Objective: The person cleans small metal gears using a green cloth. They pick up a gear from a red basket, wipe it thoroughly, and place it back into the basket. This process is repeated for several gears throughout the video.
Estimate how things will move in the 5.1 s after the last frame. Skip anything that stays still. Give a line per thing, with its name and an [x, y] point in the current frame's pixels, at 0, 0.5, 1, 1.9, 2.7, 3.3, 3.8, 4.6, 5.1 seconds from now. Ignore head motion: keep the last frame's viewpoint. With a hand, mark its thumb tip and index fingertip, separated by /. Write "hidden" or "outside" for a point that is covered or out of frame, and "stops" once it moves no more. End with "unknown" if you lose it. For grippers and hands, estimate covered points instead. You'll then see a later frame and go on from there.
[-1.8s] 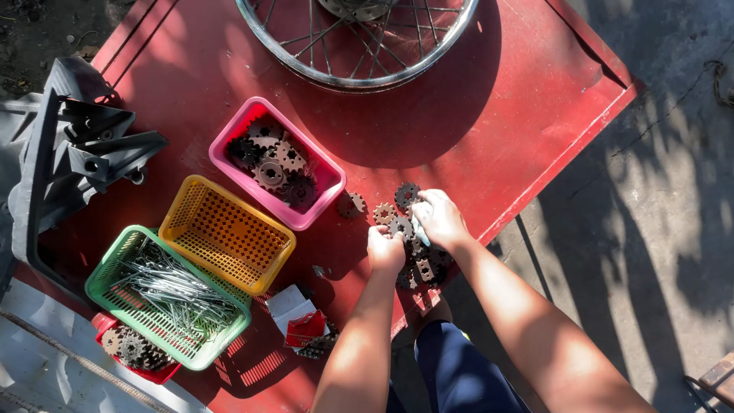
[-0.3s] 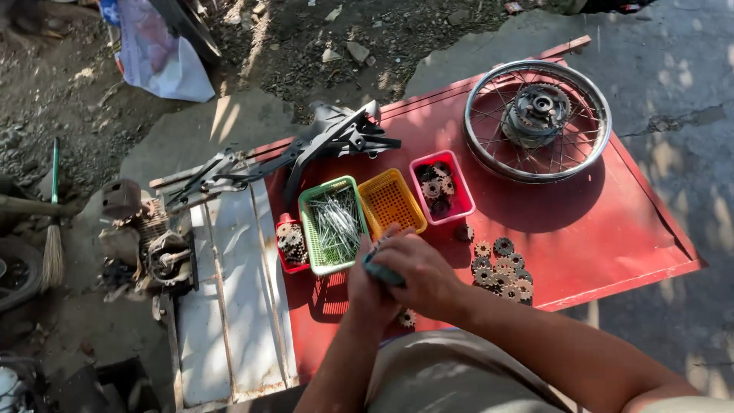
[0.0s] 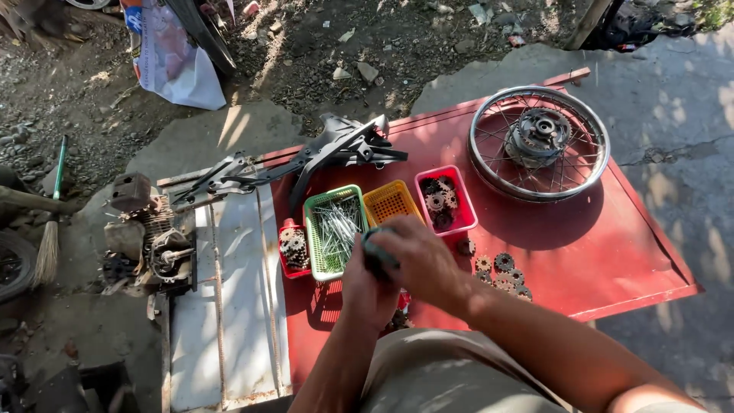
green cloth: [380, 251] [376, 261] [395, 223] [389, 256] [403, 254] [402, 256] [405, 259] [392, 271] [395, 268]
small metal gear: hidden hidden [369, 252] [379, 265] hidden hidden hidden hidden [383, 286]
left hand: [353, 240]/[377, 234] [337, 236]/[371, 227] [334, 267]/[383, 225] [360, 252]/[390, 268] [365, 258]/[399, 264] [371, 241]/[398, 247] [381, 251]/[398, 267] [381, 262]/[394, 260] [369, 259]/[387, 262]
right hand: [382, 261]/[373, 243] [378, 271]/[362, 252] [392, 231]/[380, 213] [391, 266]/[380, 243] [395, 264]/[393, 235] [399, 269]/[393, 242] [400, 273]/[396, 245] [394, 285]/[380, 257] [394, 285]/[384, 253]

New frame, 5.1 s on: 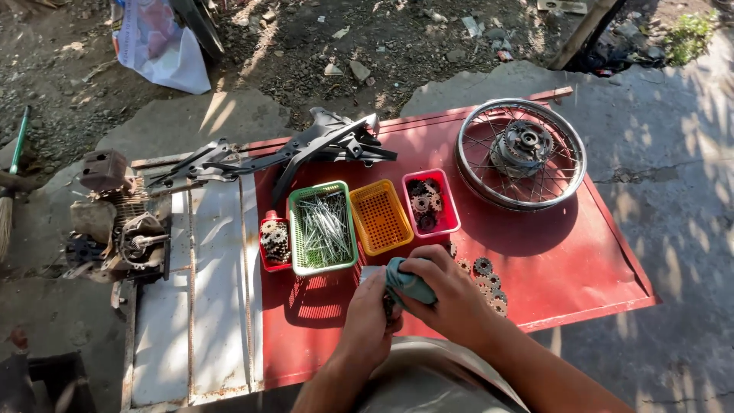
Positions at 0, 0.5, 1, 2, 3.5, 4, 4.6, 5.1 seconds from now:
green cloth: [408, 283] [433, 292] [430, 294] [426, 273] [433, 267] [422, 276] [408, 268] [422, 267]
small metal gear: [389, 303] hidden hidden hidden [401, 281] [384, 265] [388, 256] [401, 271]
left hand: [382, 273]/[398, 280] [402, 274]/[422, 281] [392, 273]/[410, 281] [388, 257]/[411, 269] [388, 263]/[399, 269] [372, 263]/[384, 261] [383, 268]/[392, 250] [391, 273]/[402, 268]
right hand: [403, 301]/[402, 265] [426, 306]/[426, 273] [423, 309]/[423, 274] [419, 291]/[424, 254] [424, 282]/[432, 248] [415, 291]/[422, 258] [404, 286]/[402, 250] [416, 274]/[413, 247]

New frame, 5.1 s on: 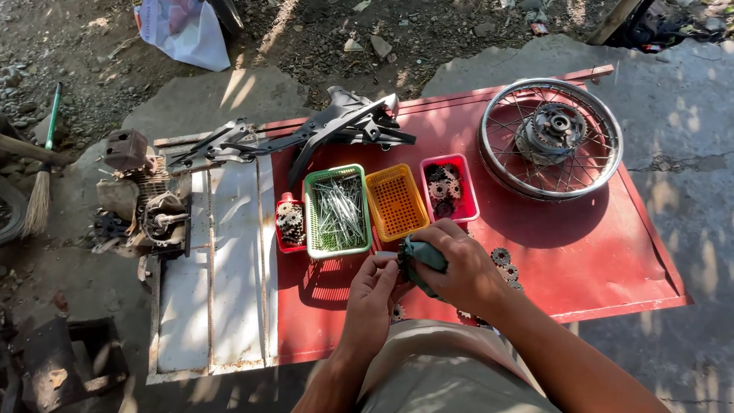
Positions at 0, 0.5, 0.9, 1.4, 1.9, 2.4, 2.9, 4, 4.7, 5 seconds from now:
green cloth: [424, 259] [430, 272] [426, 276] [417, 270] [418, 286] [425, 266] [418, 286] [429, 261] [424, 258] [421, 256]
small metal gear: [403, 264] [406, 267] [401, 271] [394, 277] [398, 276] [402, 276] hidden [404, 266] [403, 269] [398, 266]
left hand: [392, 266]/[404, 261] [407, 286]/[408, 249] [406, 287]/[408, 258] [393, 282]/[401, 252] [396, 281]/[408, 257] [396, 282]/[405, 254] [397, 285]/[404, 255] [406, 291]/[403, 250] [405, 294]/[404, 250] [394, 284]/[397, 247]
right hand: [418, 268]/[415, 239] [422, 272]/[418, 250] [419, 283]/[412, 259] [412, 279]/[403, 253] [405, 294]/[400, 272] [418, 269]/[414, 246] [408, 297]/[400, 276] [416, 265]/[414, 248] [414, 264]/[411, 249] [413, 259]/[410, 244]

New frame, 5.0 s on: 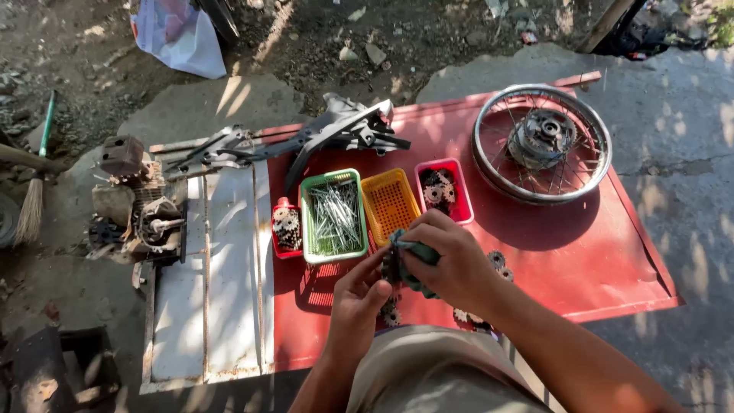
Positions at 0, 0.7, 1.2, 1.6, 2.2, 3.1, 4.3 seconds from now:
green cloth: [414, 257] [431, 267] [408, 276] [393, 284] [397, 276] [397, 270] [410, 267]
small metal gear: [391, 267] [375, 271] [391, 279] [377, 279] [380, 281] [385, 281] [394, 282]
left hand: [388, 285]/[390, 249] [378, 271]/[367, 250] [371, 258]/[398, 245] [351, 261]/[390, 249] [360, 263]/[395, 251] [370, 265]/[395, 249] [383, 260]/[398, 249]
right hand: [406, 260]/[402, 245] [422, 265]/[420, 249] [405, 283]/[398, 264] [387, 295]/[382, 280] [394, 282]/[389, 267] [393, 275]/[391, 260] [409, 274]/[400, 255]

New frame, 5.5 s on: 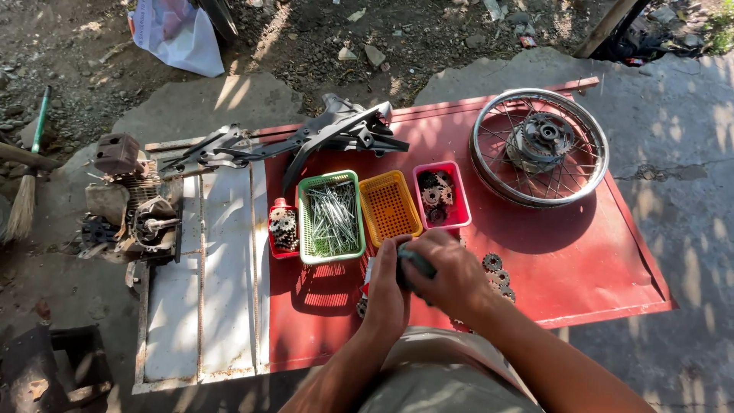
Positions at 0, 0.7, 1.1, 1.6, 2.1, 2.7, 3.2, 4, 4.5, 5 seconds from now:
green cloth: [414, 263] [416, 263] [414, 270] [427, 261] [442, 254] [423, 255] [396, 272] [410, 261] [412, 254] [424, 240]
small metal gear: [401, 273] [401, 272] [402, 269] [402, 266] [390, 261] [401, 269] [397, 269] [391, 270] [393, 272] [398, 269]
left hand: [384, 243]/[409, 240] [386, 244]/[412, 237] [389, 245]/[412, 238] [394, 250]/[407, 241] [373, 246]/[384, 236] [387, 251]/[410, 238] [366, 246]/[397, 246] [368, 245]/[406, 243] stops
right hand: [405, 269]/[405, 250] [409, 270]/[407, 250] [406, 282]/[399, 256] [419, 268]/[416, 244] [435, 251]/[436, 232] [416, 252]/[422, 235] [389, 280]/[387, 260] [404, 267]/[407, 243] [405, 258]/[410, 233] [414, 237]/[419, 219]

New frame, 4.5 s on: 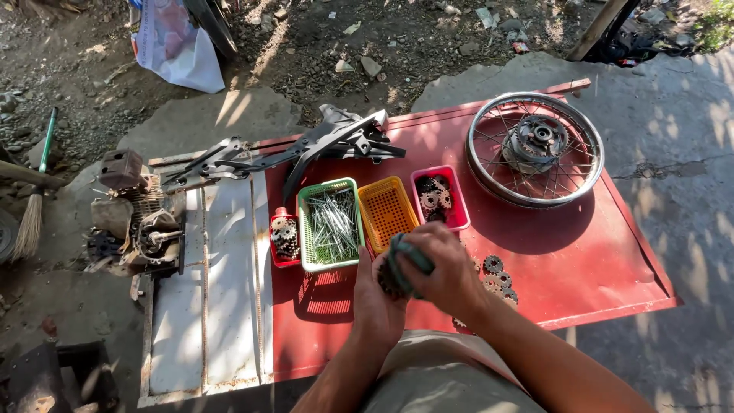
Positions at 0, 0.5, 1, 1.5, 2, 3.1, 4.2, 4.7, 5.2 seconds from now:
green cloth: [408, 259] [419, 245] [409, 262] [402, 280] [418, 290] [423, 240] [406, 300] [395, 281] [410, 247]
small metal gear: [391, 278] [396, 274] [389, 277] [383, 279] [387, 279] [379, 278] [367, 277] [378, 275] [389, 273]
left hand: [359, 252]/[402, 247] [360, 251]/[401, 246] [357, 252]/[397, 243] [371, 254]/[393, 250] [374, 253]/[387, 255] [369, 257]/[389, 238] [347, 242]/[366, 270] [371, 251]/[390, 255] [358, 247]/[392, 241]
right hand: [401, 263]/[405, 238] [409, 242]/[413, 224] [404, 268]/[406, 242] [398, 292]/[398, 264] [410, 276]/[404, 261] [416, 238]/[422, 218] [401, 307]/[394, 280] [390, 283]/[383, 254] [405, 249]/[405, 230]

